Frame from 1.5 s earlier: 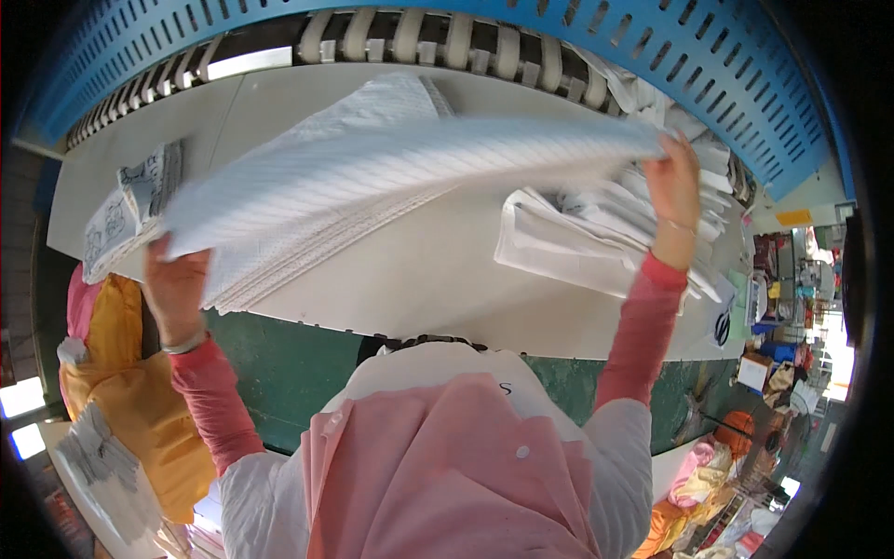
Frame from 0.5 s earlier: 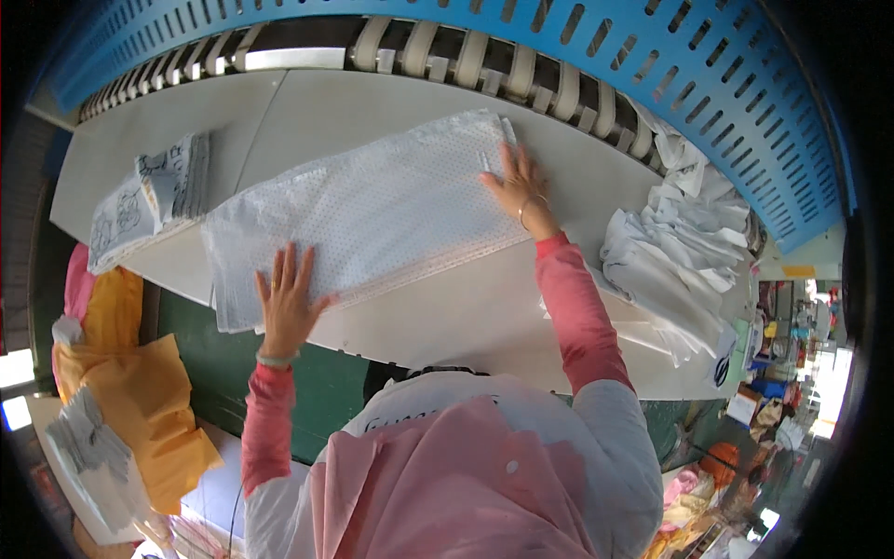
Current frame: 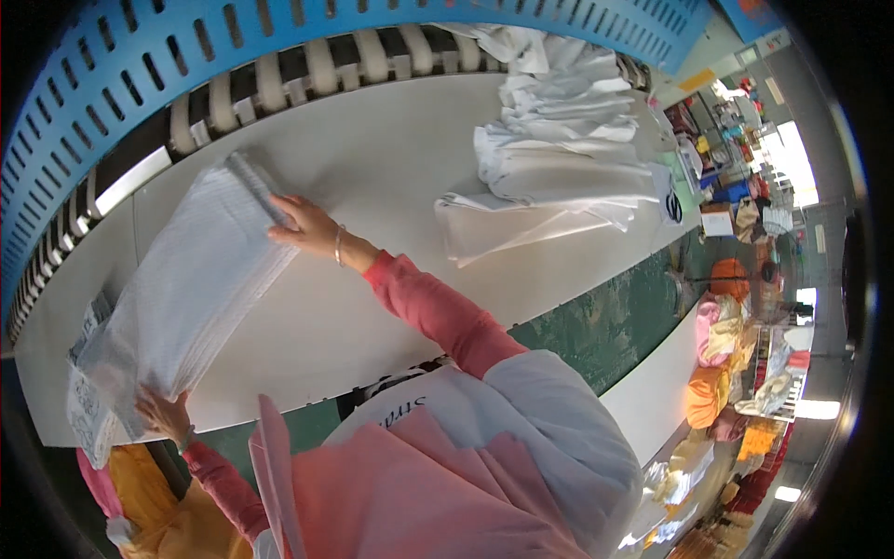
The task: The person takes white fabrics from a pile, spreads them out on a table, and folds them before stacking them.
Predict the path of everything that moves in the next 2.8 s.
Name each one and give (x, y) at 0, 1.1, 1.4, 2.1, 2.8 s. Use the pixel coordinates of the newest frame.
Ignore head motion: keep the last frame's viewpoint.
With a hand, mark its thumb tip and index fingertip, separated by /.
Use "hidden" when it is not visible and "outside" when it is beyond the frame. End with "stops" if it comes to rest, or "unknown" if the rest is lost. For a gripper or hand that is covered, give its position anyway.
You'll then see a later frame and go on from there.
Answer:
white patterned fabric: (182, 279) (171, 296) stops
stack of white patterned fabrics: (193, 286) (184, 307) stops
white fabric: (531, 226) (581, 259) (510, 209) (372, 233) (372, 233)
white fabric: hidden (544, 195) (544, 195) (538, 256) (408, 209)
left hand: (181, 398)/(140, 384) (440, 313)/(444, 310) (290, 405)/(289, 388) (486, 321)/(477, 313) (305, 436)/(306, 426)
right hand: (274, 235)/(280, 198) (663, 227)/(656, 222) (596, 112)/(593, 89) (650, 224)/(654, 227) (566, 85)/(555, 76)

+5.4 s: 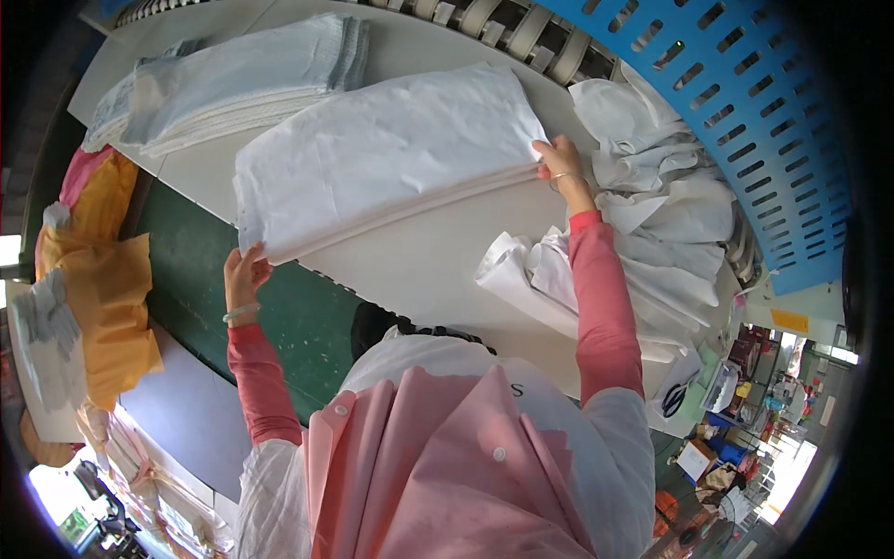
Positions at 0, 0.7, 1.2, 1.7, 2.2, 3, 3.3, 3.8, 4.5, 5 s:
white fabric: (388, 154) (408, 152) (408, 152) (408, 152) (408, 152) hidden hidden hidden hidden hidden
white fabric: (538, 291) (538, 291) (561, 333) (555, 356) (520, 283) (440, 155) (440, 155) (440, 155) (440, 155) hidden
white fabric: hidden hidden hidden hidden hidden (568, 337) (562, 360) (532, 328) (559, 285) (410, 159)
left hand: (258, 244)/(258, 252) (274, 240)/(258, 221) (480, 298)/(492, 288) (430, 311)/(443, 305) (293, 309)/(281, 259) (253, 271)/(262, 258) (500, 359)/(534, 352) (417, 237)/(425, 222) (342, 224)/(346, 240) (250, 246)/(240, 239)
right hand: (535, 142)/(547, 148) (641, 216)/(646, 204) (662, 359)/(655, 364) (669, 396)/(676, 386) (722, 278)/(723, 258) (665, 233)/(663, 221) (633, 351)/(647, 354) (635, 397)/(645, 395) (748, 312)/(744, 308) (559, 159)/(569, 156)

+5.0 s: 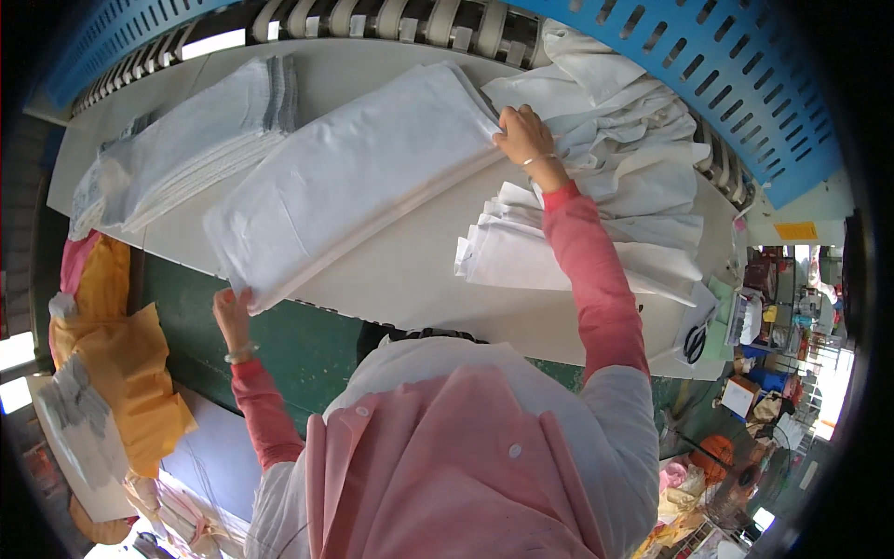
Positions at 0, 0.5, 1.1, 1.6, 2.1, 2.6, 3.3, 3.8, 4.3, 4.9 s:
white fabric: (538, 261) (564, 270) (468, 147) (353, 170) (353, 170) hidden hidden hidden hidden hidden
white fabric: hidden hidden (564, 260) (564, 260) (576, 269) (477, 178) (354, 172) (354, 172) (354, 172) hidden
white fabric: hidden hidden hidden hidden hidden (590, 258) (590, 258) (567, 256) (343, 91) (353, 170)
left hand: (237, 293)/(227, 289) (482, 249)/(490, 225) (185, 202)/(172, 190) (227, 325)/(226, 298) (501, 255)/(505, 234) (210, 210)/(205, 199) (276, 271)/(273, 254) (481, 271)/(478, 260) (141, 259)/(129, 257) (370, 291)/(362, 267)
right hand: (501, 131)/(510, 125) (645, 288)/(655, 276) (710, 141)/(708, 127) (527, 149)/(519, 144) (654, 285)/(657, 265) (709, 143)/(708, 127) (616, 173)/(608, 166) (658, 275)/(653, 261) (584, 43)/(574, 31) (664, 206)/(662, 195)

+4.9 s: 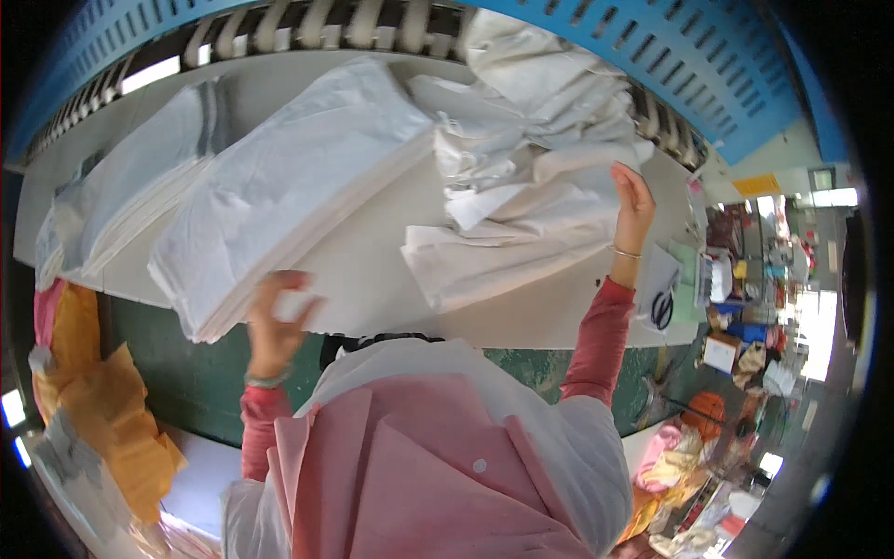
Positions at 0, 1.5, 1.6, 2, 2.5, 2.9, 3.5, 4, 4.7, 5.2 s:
white fabric: hidden (529, 224) (529, 224) (533, 222) (344, 176) (276, 176) stops
white fabric: hidden hidden hidden hidden (545, 201) (545, 201) (564, 202) (541, 232) (200, 231) (200, 129)
left hand: (316, 303)/(304, 280) (245, 291)/(248, 270) (322, 289)/(337, 267) (454, 296)/(449, 298) (118, 305)/(119, 298) (176, 314)/(163, 310) (480, 284)/(488, 269) (481, 261)/(476, 246) (81, 287)/(81, 265) (67, 273)/(63, 264)
right hand: (615, 183)/(613, 171) (571, 139)/(577, 126) (603, 174)/(609, 165) (615, 246)/(612, 249) (601, 95)/(597, 84) (422, 119)/(433, 105) (549, 198)/(549, 190) (563, 251)/(565, 240) (361, 216)/(332, 166) (425, 9)/(390, 1)

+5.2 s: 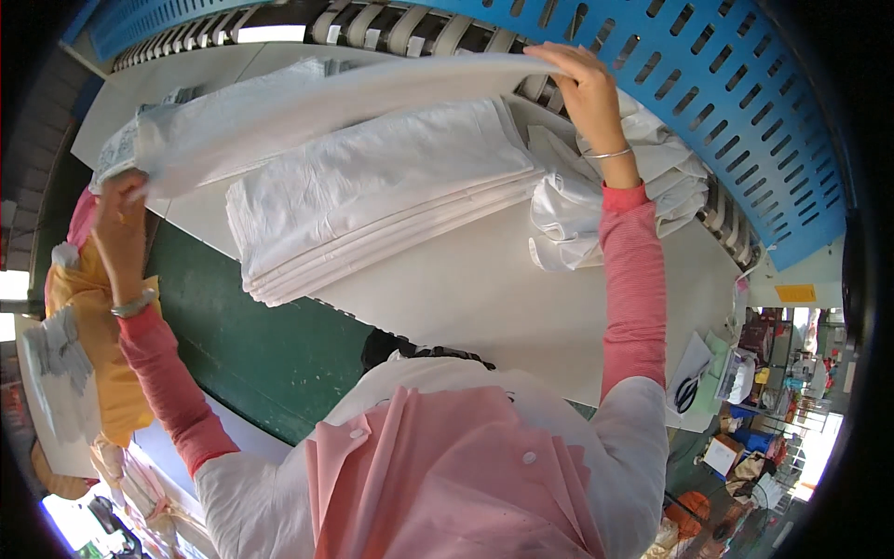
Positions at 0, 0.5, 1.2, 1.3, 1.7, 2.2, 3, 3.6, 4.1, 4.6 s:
white fabric: (335, 105) (396, 167) stops
white fabric: hidden (579, 237) (548, 291) (540, 295) (533, 302) (534, 318) (533, 320) (531, 303) (587, 306) (615, 150)
left hand: (142, 191)/(141, 180) (235, 285)/(244, 269) (447, 292)/(448, 275) (446, 294)/(452, 277) (417, 309)/(423, 307) (387, 322)/(410, 310) (417, 325)/(423, 312) (442, 248)/(443, 248) (452, 265)/(459, 259) outside
right hand: (563, 68)/(537, 52) (634, 203)/(629, 189) (617, 338)/(619, 339) (639, 341)/(643, 333) (629, 348)/(641, 342) (658, 349)/(661, 349) (619, 390)/(626, 373) (639, 297)/(645, 288) (727, 359)/(730, 355) (833, 303)/(834, 286)

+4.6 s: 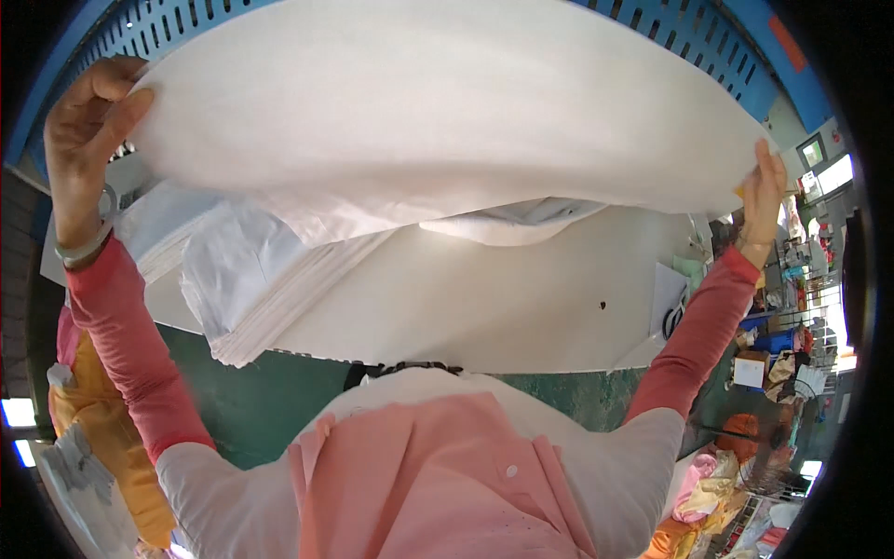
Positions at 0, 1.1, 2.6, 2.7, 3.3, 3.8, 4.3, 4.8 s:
white fabric: (440, 119) (309, 229) (295, 222) (295, 222) (295, 222) (295, 222) (295, 222) hidden
white fabric: hidden hidden (491, 220) (507, 220) (480, 304) (435, 314) (255, 178) (294, 215)
left hand: (132, 108)/(132, 99) (165, 367)/(163, 374) (272, 274)/(260, 248) (385, 261)/(379, 219) (386, 364)/(382, 354) (327, 381)/(322, 373) (127, 315)/(121, 315) (203, 339)/(200, 321)
right hand: (778, 158)/(772, 141) (509, 162)/(516, 150) (491, 221)/(494, 213) (495, 241)/(497, 233) (605, 291)/(608, 288) (596, 253)/(591, 252) (451, 69)/(456, 79) (537, 161)/(541, 165)

